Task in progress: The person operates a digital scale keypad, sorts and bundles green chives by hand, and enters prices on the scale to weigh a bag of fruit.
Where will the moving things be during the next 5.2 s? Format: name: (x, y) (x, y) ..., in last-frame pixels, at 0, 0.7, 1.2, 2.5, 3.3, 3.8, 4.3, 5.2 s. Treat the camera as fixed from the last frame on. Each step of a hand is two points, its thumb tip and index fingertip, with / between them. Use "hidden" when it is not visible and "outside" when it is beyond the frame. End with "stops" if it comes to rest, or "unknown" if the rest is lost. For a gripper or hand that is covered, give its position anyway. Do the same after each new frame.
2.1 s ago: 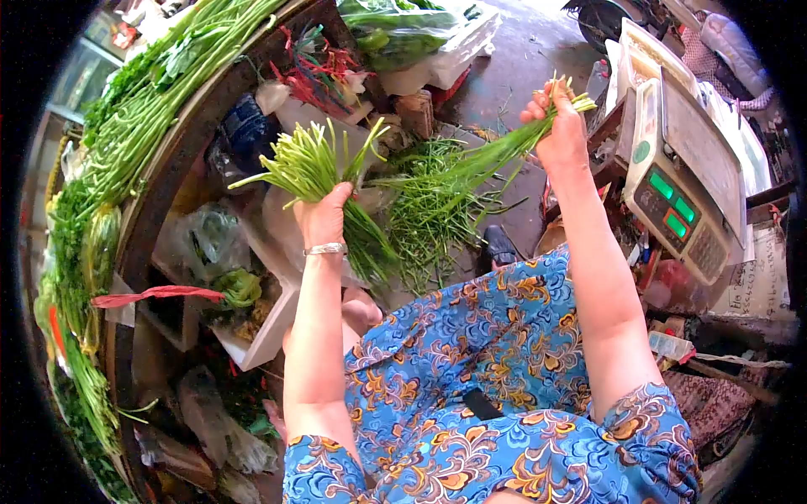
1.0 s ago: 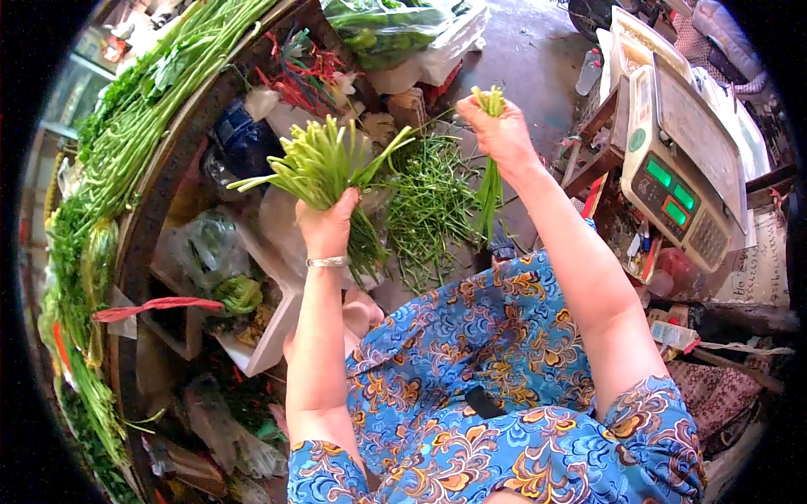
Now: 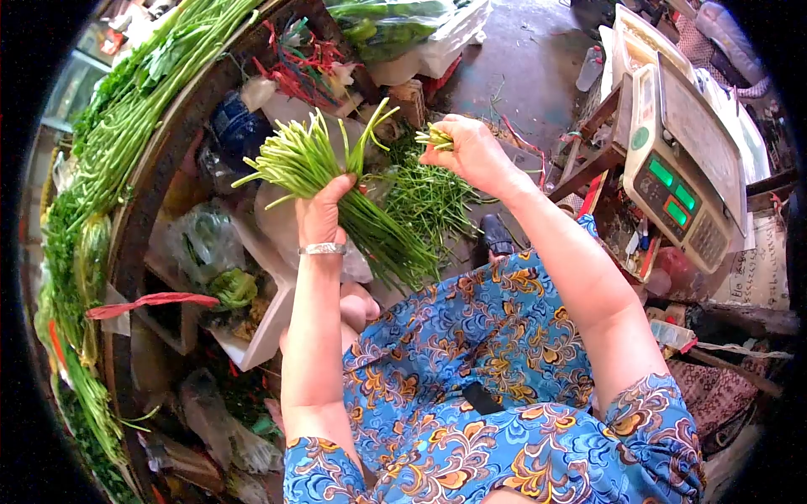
large bunch of green chives: (334, 195) (352, 191) (345, 187) (317, 193) (362, 184) (353, 187) (360, 185) (325, 193)
smaller bunch of green chives: (448, 161) (447, 178) (478, 144) (492, 141) (443, 170) (462, 152) (439, 177) (503, 120)
left hand: (350, 177)/(343, 163) (371, 178)/(362, 161) (365, 182)/(356, 168) (339, 180)/(325, 168) (395, 186)/(382, 164) (379, 187)/(371, 171) (384, 187)/(379, 166) (351, 189)/(343, 180)
right hand: (425, 156)/(436, 143) (411, 130)/(404, 135) (494, 79)/(481, 84) (501, 72)/(500, 78) (405, 130)/(407, 133) (443, 96)/(440, 104) (409, 124)/(415, 137) (535, 67)/(525, 68)

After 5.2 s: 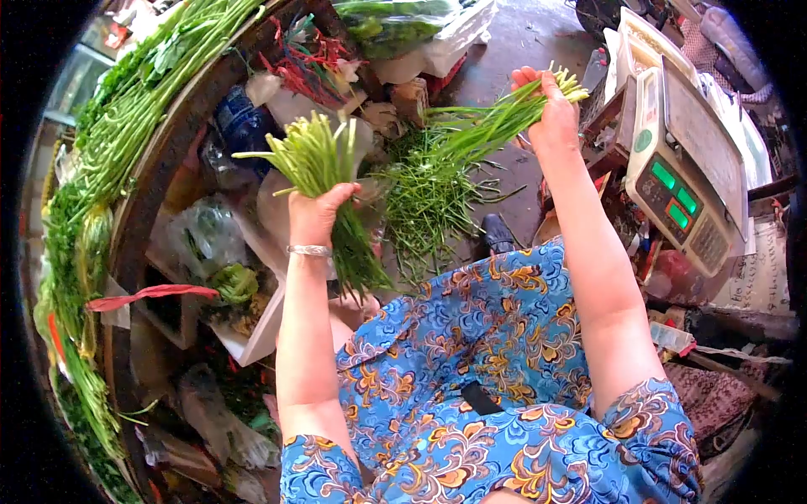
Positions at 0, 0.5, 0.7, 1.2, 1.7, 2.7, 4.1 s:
large bunch of green chives: (328, 189) (367, 181) (356, 182) (348, 184) (378, 184) (300, 185) (340, 175)
smaller bunch of green chives: (507, 120) (445, 177) (453, 171) (475, 152) (445, 172) (500, 123) (437, 175)
left hand: (354, 185)/(346, 176) (393, 185)/(385, 160) (383, 184)/(375, 166) (374, 185)/(366, 173) (404, 197)/(398, 171) (322, 182)/(320, 168) (371, 168)/(363, 156)
right hand: (540, 67)/(530, 68) (403, 140)/(406, 140) (412, 138)/(413, 139) (426, 131)/(433, 123) (416, 120)/(415, 130) (481, 90)/(476, 89) (421, 153)/(406, 145)

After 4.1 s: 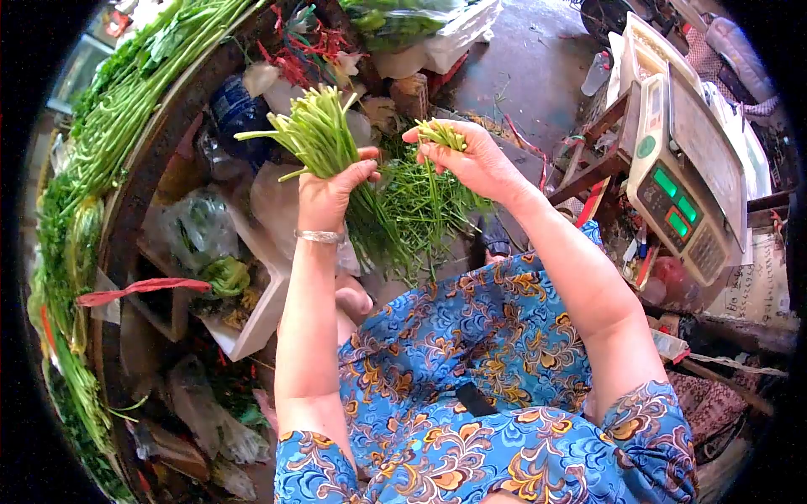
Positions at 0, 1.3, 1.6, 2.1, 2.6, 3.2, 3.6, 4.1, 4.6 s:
large bunch of green chives: (340, 170) (343, 169) (360, 170) (382, 175) (359, 179) (371, 184) (323, 184) (378, 187) (359, 180)
smaller bunch of green chives: (441, 174) (468, 150) (457, 165) (445, 176) (477, 154) (450, 174) (479, 147) (445, 182) (449, 178)
left hand: (373, 164)/(365, 152) (371, 169)/(367, 154) (391, 174)/(386, 158) (417, 189)/(410, 165) (390, 182)/(385, 169) (399, 188)/(394, 174) (354, 177)/(348, 169) (396, 199)/(414, 171) (385, 178)/(382, 163)
right hand: (426, 150)/(411, 142) (445, 114)/(435, 122) (425, 121)/(425, 120) (407, 134)/(411, 134) (470, 88)/(469, 92) (425, 117)/(412, 126) (482, 84)/(471, 89) (404, 153)/(395, 146) (416, 134)/(424, 141)

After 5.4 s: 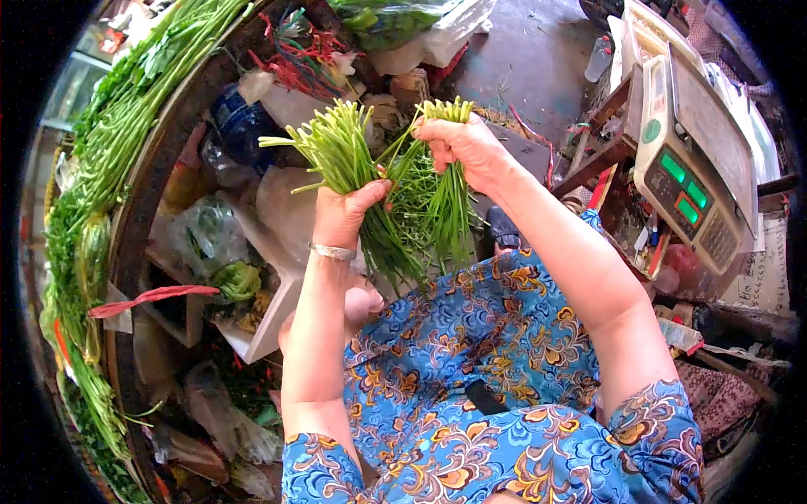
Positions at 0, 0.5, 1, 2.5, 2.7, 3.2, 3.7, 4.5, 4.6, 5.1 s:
large bunch of green chives: (357, 183) (342, 188) (348, 185) (369, 168) (363, 167) (333, 180) (384, 185) (346, 185) (352, 184) (354, 185)
smaller bunch of green chives: (450, 174) (485, 147) (461, 156) (427, 177) (433, 171) (467, 141) (450, 151) (463, 154) (447, 162) (442, 175)
left hand: (386, 183)/(381, 171) (371, 187)/(365, 175) (377, 183)/(371, 173) (404, 167)/(397, 157) (395, 167)/(386, 157) (359, 176)/(349, 168) (413, 190)/(407, 181) (368, 187)/(376, 156) (375, 192)/(387, 161) (374, 181)/(385, 156)
right hand: (417, 129)/(418, 130) (445, 103)/(452, 101) (415, 146)/(419, 137) (393, 139)/(395, 137) (399, 128)/(401, 127) (455, 81)/(454, 87) (475, 65)/(456, 78) (422, 112)/(425, 107) (402, 130)/(402, 122) (397, 139)/(406, 147)

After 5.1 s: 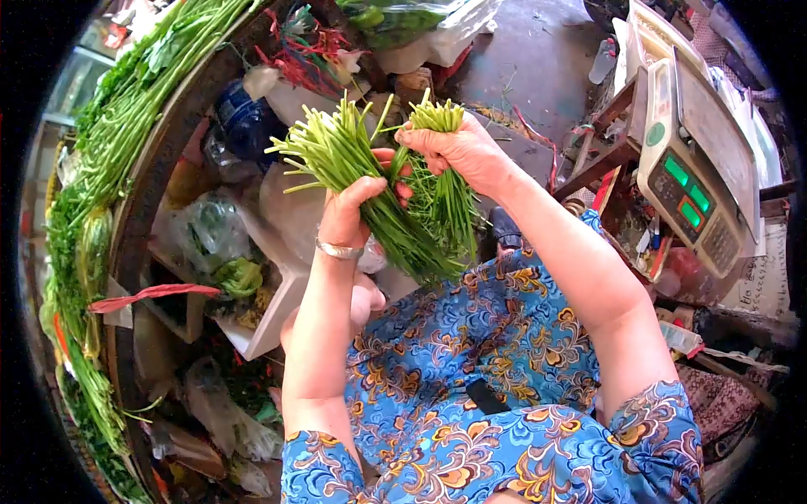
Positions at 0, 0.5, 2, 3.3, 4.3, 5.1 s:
large bunch of green chives: (361, 183) (364, 181) (324, 187) (361, 182) (325, 186) (329, 184)
smaller bunch of green chives: (449, 174) (468, 163) (505, 135) (462, 153) (463, 155) (479, 140)
left hand: (381, 179)/(391, 154) (391, 175)/(385, 165) (347, 179)/(338, 174) (381, 175)/(380, 167) (342, 167)/(340, 161) (354, 176)/(349, 170)
right hand: (404, 137)/(413, 146) (417, 126)/(418, 120) (521, 64)/(514, 70) (438, 100)/(445, 106) (436, 109)/(440, 107) (478, 78)/(479, 82)

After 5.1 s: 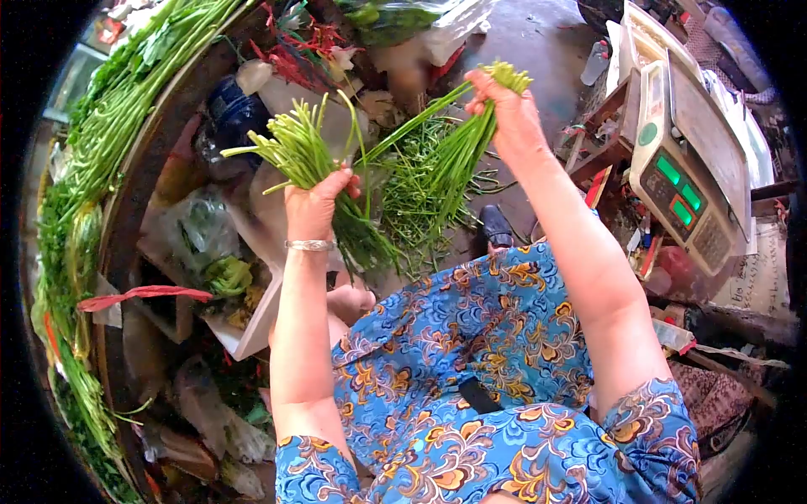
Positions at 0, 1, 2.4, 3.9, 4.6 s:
large bunch of green chives: (320, 179) (355, 180) (351, 176) (319, 187) (325, 182)
smaller bunch of green chives: (473, 136) (450, 143) (438, 161) (472, 120) (460, 133)
left hand: (346, 171)/(341, 165) (386, 180)/(381, 175) (375, 168)/(373, 160) (330, 162)/(331, 166) (344, 166)/(343, 164)
right hand: (473, 74)/(474, 78) (427, 93)/(428, 91) (403, 122)/(412, 127) (500, 60)/(493, 60) (486, 65)/(481, 70)

